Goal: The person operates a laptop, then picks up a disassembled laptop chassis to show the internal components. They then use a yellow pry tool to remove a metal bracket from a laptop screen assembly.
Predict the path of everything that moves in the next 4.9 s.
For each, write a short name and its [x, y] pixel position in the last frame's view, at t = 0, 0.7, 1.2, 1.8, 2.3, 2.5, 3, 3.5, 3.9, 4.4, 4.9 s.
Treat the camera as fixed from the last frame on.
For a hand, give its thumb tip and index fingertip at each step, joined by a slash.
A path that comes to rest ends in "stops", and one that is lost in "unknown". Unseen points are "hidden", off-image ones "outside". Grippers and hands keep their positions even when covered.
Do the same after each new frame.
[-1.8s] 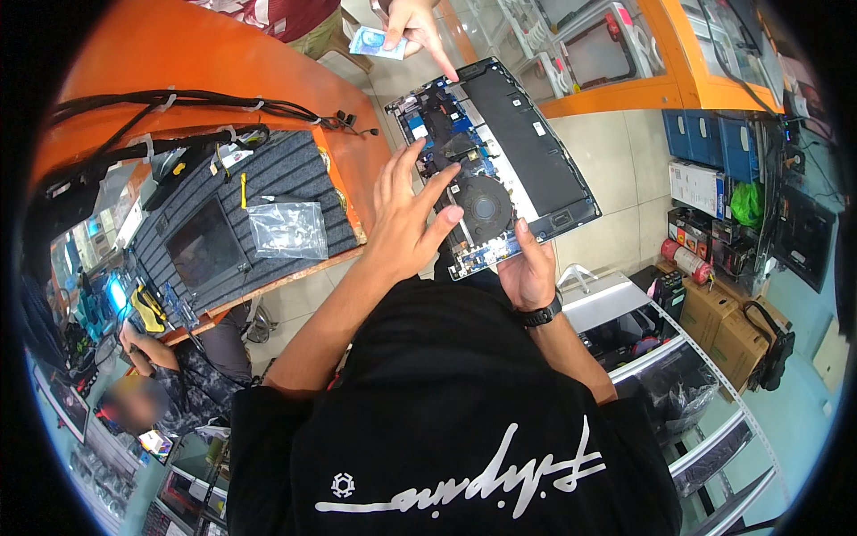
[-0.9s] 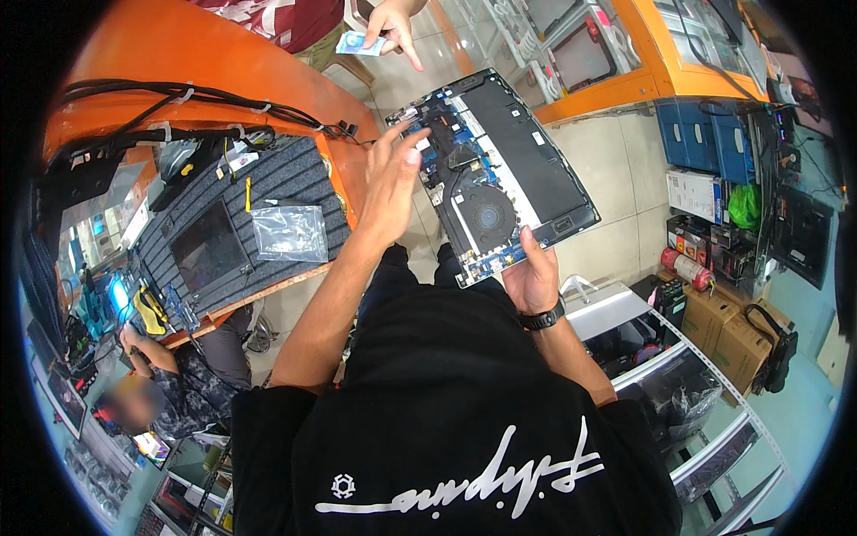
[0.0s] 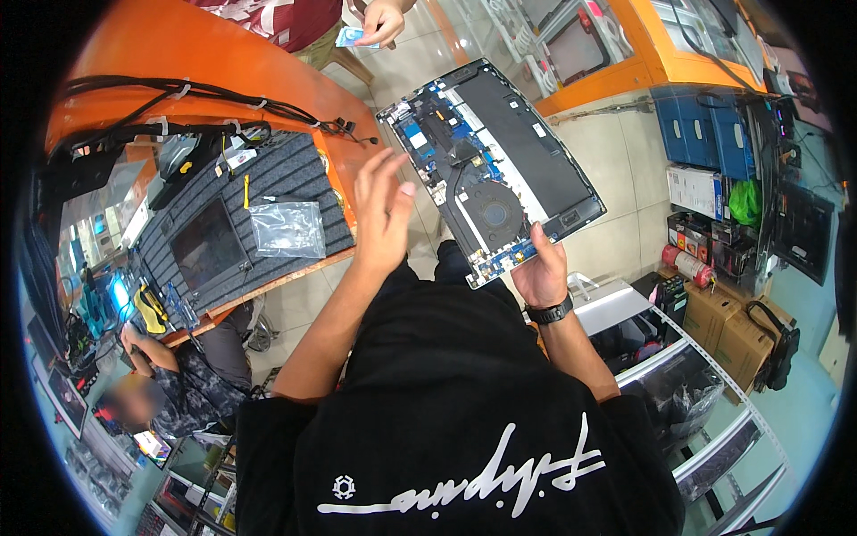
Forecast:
open laptop chassis: [491, 172] [492, 175] [496, 177] [446, 225] [188, 354] [126, 413] [43, 306] hidden hidden hidden hidden
folded blue banknotes: [355, 38] [355, 38] [355, 38] [355, 38] [355, 38] hidden hidden hidden hidden [350, 91] [201, 290]
left hand: [414, 188]/[408, 158] [434, 173]/[433, 142] [416, 156]/[409, 123] [234, 294]/[275, 242] [203, 453]/[180, 422] [173, 475]/[146, 450] [53, 362]/[48, 347] unknown
right hand: [538, 226]/[521, 199] [550, 236]/[529, 211] [550, 239]/[532, 212] [635, 294]/[603, 226] [192, 270]/[188, 275] [59, 366]/[64, 336] unknown

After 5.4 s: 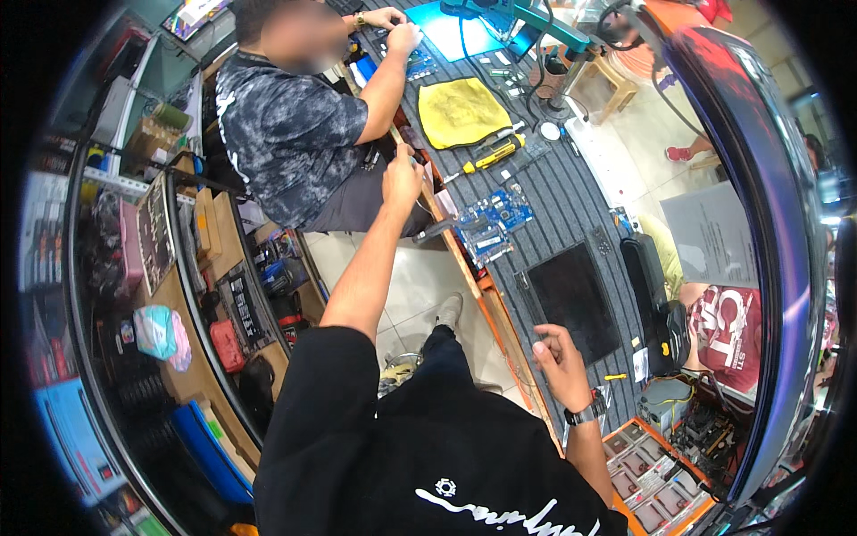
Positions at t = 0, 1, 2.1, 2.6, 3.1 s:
left hand: [415, 163]/[410, 154] [560, 360]/[559, 358] [677, 510]/[674, 509] [702, 510]/[699, 510] [700, 517]/[698, 517]
right hand: [535, 346]/[537, 331] [580, 429]/[581, 408] outside outside outside

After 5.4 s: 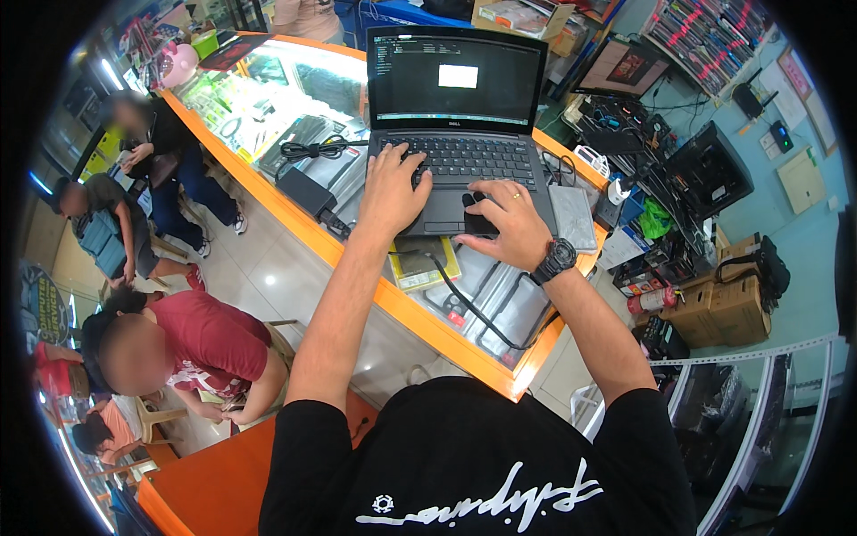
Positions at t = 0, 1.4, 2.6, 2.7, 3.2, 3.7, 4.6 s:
black computer mouse: [478, 217] [498, 206] [481, 219] [479, 218] [490, 216] [472, 217] [506, 210]
left hand: [425, 175]/[419, 155] [448, 170]/[437, 157] [434, 174]/[426, 154] [433, 174]/[425, 154] [446, 172]/[435, 161] [428, 173]/[420, 153] [430, 165]/[423, 141]
right hand: [467, 239]/[466, 205] [485, 222]/[477, 188] [471, 236]/[467, 201] [470, 235]/[465, 202] [482, 228]/[474, 195] [467, 234]/[458, 204] [485, 216]/[482, 173]

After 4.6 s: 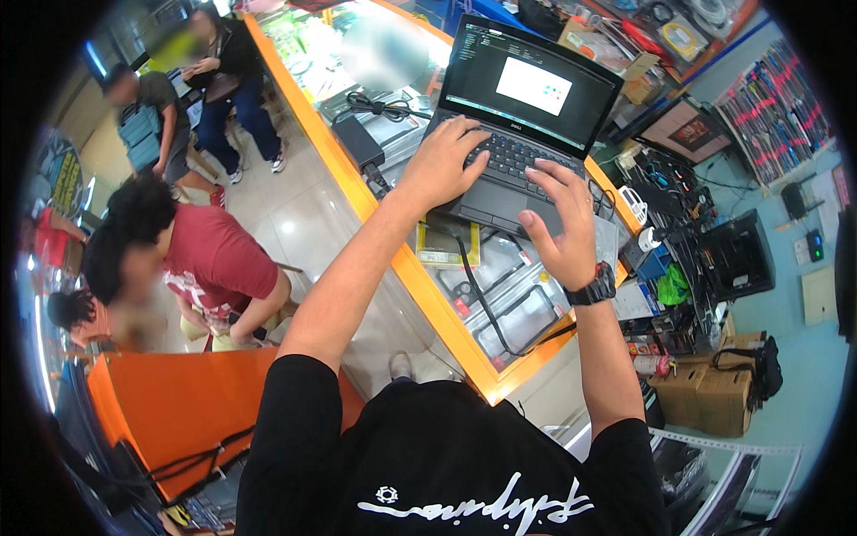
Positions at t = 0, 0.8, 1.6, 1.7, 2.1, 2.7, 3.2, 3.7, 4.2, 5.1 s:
worn round stool: hidden [373, 527] [373, 527] [373, 527] [373, 527] outside [389, 515] [337, 527] [337, 527] [330, 505]
left hand: [484, 156]/[485, 133] [414, 468]/[416, 466] outside outside outside [364, 531]/[362, 528] [371, 528]/[369, 525] [321, 526]/[326, 531] [330, 532]/[329, 533] [338, 496]/[335, 486]
right hand: [521, 217]/[531, 176] [484, 472]/[507, 449] [396, 449]/[388, 437] [364, 462]/[355, 452] [287, 491]/[287, 485] [300, 488]/[304, 491] [303, 492]/[302, 495] [302, 493]/[301, 496] [301, 497]/[302, 500] [291, 498]/[294, 500]

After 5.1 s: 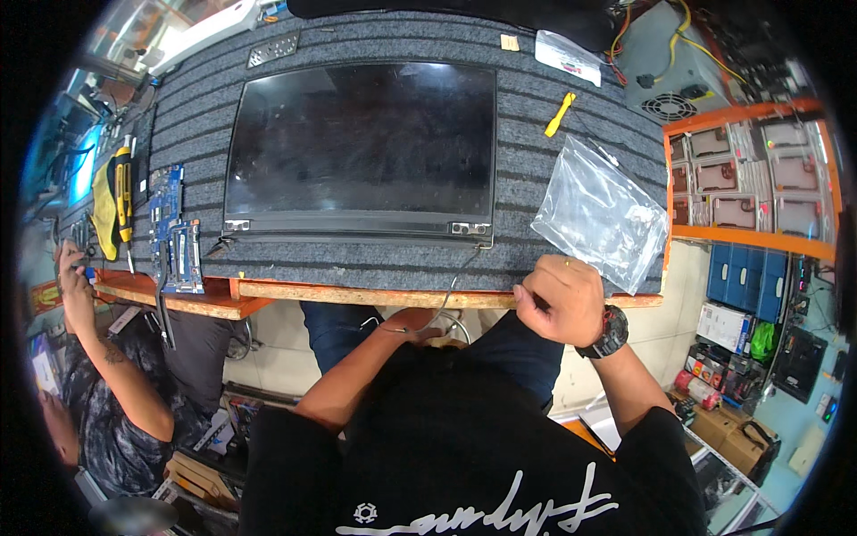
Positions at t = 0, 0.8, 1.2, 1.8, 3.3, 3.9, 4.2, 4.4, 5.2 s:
yellow pry tool: [560, 114] [560, 114] [556, 116] hidden [350, 254] [368, 318] [374, 312] [299, 322] [172, 280]
laptop screen assembly: [362, 147] [362, 147] [362, 147] [362, 147] [336, 170] [294, 244] [293, 241] [292, 223] [246, 227]
left hand: [439, 336]/[435, 317] [393, 228]/[391, 210] [337, 267]/[325, 254] [238, 256]/[221, 235] [257, 265]/[247, 255] [240, 308]/[207, 292] [244, 286]/[209, 296] [237, 278]/[203, 288] [209, 259]/[174, 267]
right hand: [520, 287]/[534, 293] [577, 123]/[576, 114] [559, 112]/[558, 102] [519, 95]/[525, 87] [341, 247]/[351, 236] [334, 280]/[315, 271] [334, 281]/[308, 266] [300, 341]/[248, 286] [194, 298]/[187, 251]

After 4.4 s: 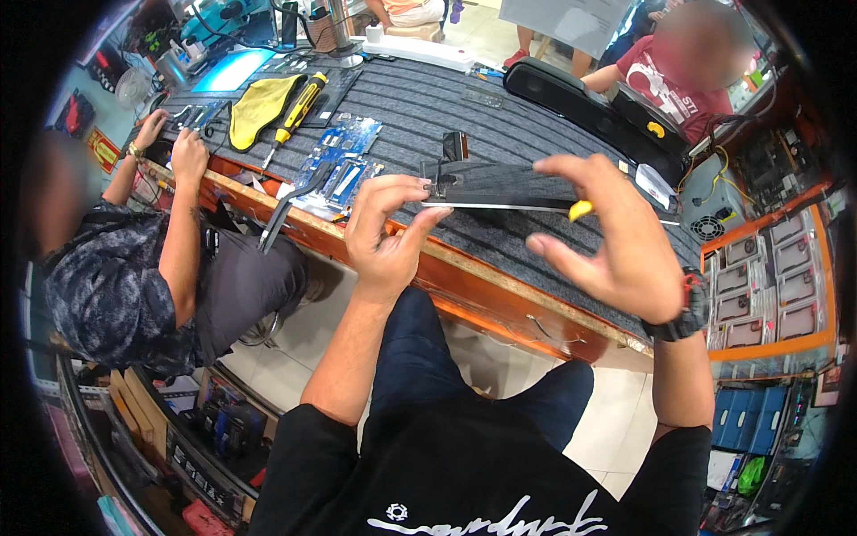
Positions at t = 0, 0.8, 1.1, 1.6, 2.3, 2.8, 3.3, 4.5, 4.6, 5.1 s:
yellow pry tool: [580, 209] [532, 142] [527, 144] [527, 128] [510, 117] [498, 117] [486, 112] [482, 99] stops
laptop screen assembly: [533, 189] [520, 165] [508, 169] [506, 168] [506, 164] [501, 162] [496, 159] [496, 148] stops
left hand: [444, 209]/[421, 193] [449, 176]/[425, 157] [453, 176]/[426, 160] [463, 182]/[434, 167] [466, 179]/[435, 164] [467, 177]/[435, 161] [463, 177]/[433, 159] [457, 163]/[429, 149] stops
right hand: [549, 235]/[549, 183] [541, 158]/[532, 142] [509, 163]/[517, 142] [500, 155]/[505, 131] [486, 151]/[483, 138] [477, 148]/[477, 133] [466, 150]/[471, 134] [463, 138]/[469, 121] stops

